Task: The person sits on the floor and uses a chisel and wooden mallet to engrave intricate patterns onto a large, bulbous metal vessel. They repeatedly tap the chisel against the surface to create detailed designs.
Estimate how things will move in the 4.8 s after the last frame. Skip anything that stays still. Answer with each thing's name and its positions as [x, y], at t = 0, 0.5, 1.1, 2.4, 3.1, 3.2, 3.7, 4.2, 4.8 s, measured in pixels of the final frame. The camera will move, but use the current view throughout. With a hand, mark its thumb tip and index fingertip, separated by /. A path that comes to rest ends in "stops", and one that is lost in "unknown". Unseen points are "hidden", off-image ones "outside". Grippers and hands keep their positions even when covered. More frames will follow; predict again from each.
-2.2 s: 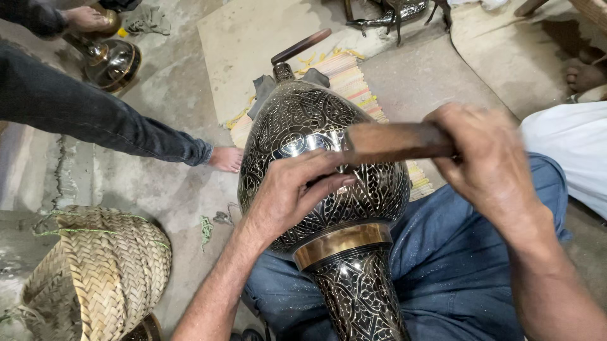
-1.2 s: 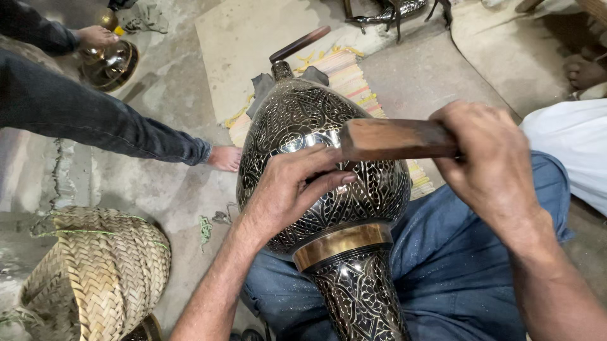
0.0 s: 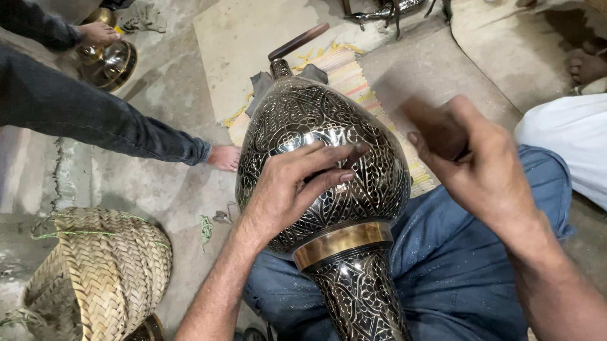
wooden mallet: [438, 129] [406, 128] [398, 118] [494, 66] [413, 104] [399, 112] [399, 122] [408, 112] [399, 114]
small metal chisel: [352, 159] [342, 150] [343, 153] [343, 150] stops
left hand: [345, 179]/[348, 150] [344, 170]/[341, 142] [344, 170]/[344, 145] [343, 166]/[338, 138] [345, 164]/[342, 135] [344, 164]/[342, 136] [347, 163]/[344, 135] stops
right hand: [418, 150]/[431, 125] [423, 135]/[419, 117] [413, 128]/[422, 106] [416, 102]/[431, 85] [411, 127]/[420, 99] [418, 134]/[424, 108] [415, 131]/[426, 117] [418, 134]/[431, 120] [412, 128]/[427, 119]

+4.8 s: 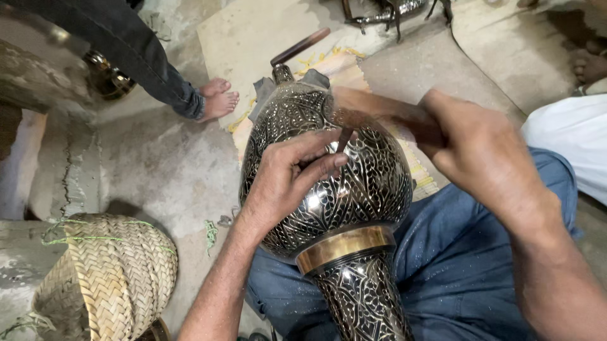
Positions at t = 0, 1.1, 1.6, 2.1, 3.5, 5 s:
wooden mallet: [398, 114] [400, 102] [396, 125] [422, 48] [375, 96] [373, 69]
small metal chisel: [341, 146] [341, 142] [329, 136] [329, 135] [321, 128] [325, 128]
left hand: [342, 161]/[341, 131] [341, 160]/[341, 131] [332, 152]/[334, 129] [329, 151]/[331, 126] [324, 142]/[326, 119] [327, 144]/[331, 121]
right hand: [412, 128]/[427, 119] [409, 129]/[419, 107] [404, 129]/[410, 117] [392, 107]/[398, 85] [401, 120]/[402, 101] [389, 109]/[388, 87]

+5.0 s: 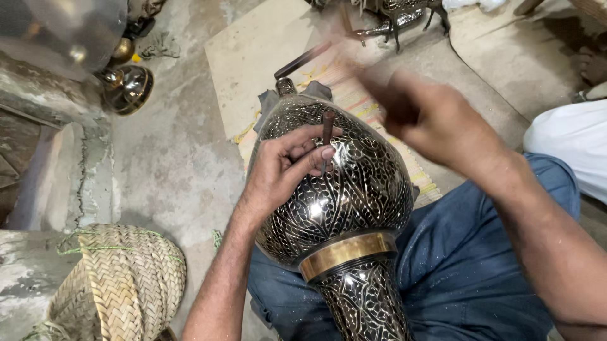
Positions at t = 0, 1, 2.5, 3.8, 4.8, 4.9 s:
wooden mallet: [372, 81] [375, 126] [380, 136] [369, 124] [378, 76] [375, 96]
small metal chisel: [326, 137] [323, 135] [320, 157] [321, 161] [320, 156] [319, 156]
left hand: [329, 153]/[332, 131] [325, 148]/[326, 127] [324, 170]/[322, 146] [324, 171]/[322, 148] [320, 167]/[321, 144] [321, 167]/[321, 143]
right hand: [388, 118]/[387, 97] [391, 138]/[391, 121] [398, 139]/[396, 118] [397, 129]/[402, 114] [387, 113]/[396, 102] [388, 118]/[397, 98]

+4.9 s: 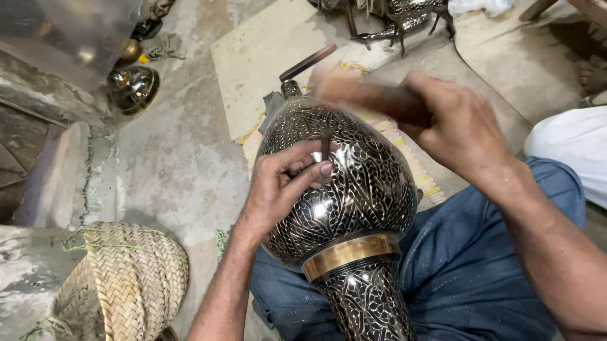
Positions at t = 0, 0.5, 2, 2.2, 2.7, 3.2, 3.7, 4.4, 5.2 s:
wooden mallet: [381, 98] [386, 101] [391, 112] [378, 121] [383, 112] [375, 116] [369, 117] [370, 121] [371, 113]
right hand: [394, 119]/[404, 99] [394, 129]/[397, 106] [404, 143]/[411, 127] [413, 135]/[416, 124] [405, 125]/[406, 108] [397, 125]/[404, 114] [390, 126]/[392, 103] [393, 126]/[400, 108] [400, 130]/[406, 117]

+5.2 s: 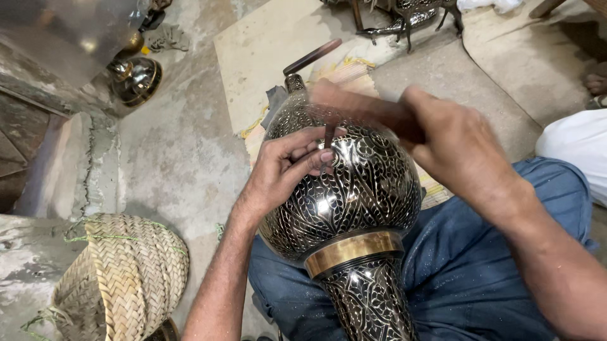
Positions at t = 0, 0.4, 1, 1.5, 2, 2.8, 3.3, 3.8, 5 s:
wooden mallet: [375, 110] [376, 112] [375, 96] [413, 54] [404, 51] [377, 106] [358, 116] [324, 73] [333, 73]
small metal chisel: [328, 143] [318, 137] [325, 137] [325, 136] [325, 134] [325, 140] [296, 135] stops
left hand: [327, 157]/[331, 128] [322, 149]/[328, 128] [326, 149]/[332, 130] [327, 147]/[333, 126] [325, 149]/[331, 125] [325, 149]/[328, 124] [310, 141]/[295, 128] [305, 141]/[292, 132] [306, 140]/[291, 125]
right hand: [404, 127]/[411, 114] [403, 138]/[407, 119] [402, 107]/[407, 90] [400, 112]/[403, 94] [408, 111]/[412, 96] [401, 121]/[406, 104] [383, 119]/[376, 111] [350, 71]/[340, 48] [366, 80]/[357, 55]

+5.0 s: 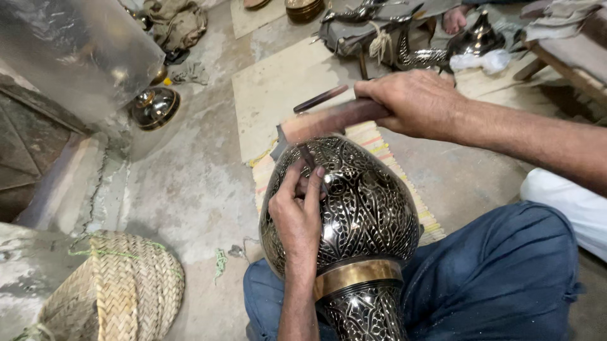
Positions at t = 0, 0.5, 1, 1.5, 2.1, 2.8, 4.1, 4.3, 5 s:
wooden mallet: [346, 115] [346, 97] [367, 123] [377, 141] [372, 110] [369, 119] [384, 90] [372, 126] [377, 118]
small metal chisel: [310, 163] [312, 161] [302, 162] [336, 155] [337, 154] [340, 157] stops
left hand: [319, 170]/[306, 155] [321, 169]/[307, 156] [316, 165]/[308, 150] [345, 165]/[339, 150] [345, 165]/[339, 153] [348, 165]/[341, 153] [348, 166]/[345, 151] stops
right hand: [375, 123]/[369, 101] [366, 123]/[363, 98] [386, 132]/[389, 123] [393, 146]/[389, 135] [383, 132]/[383, 110] [386, 134]/[389, 117] [387, 122]/[392, 104] [388, 134]/[393, 118] [396, 132]/[398, 114]

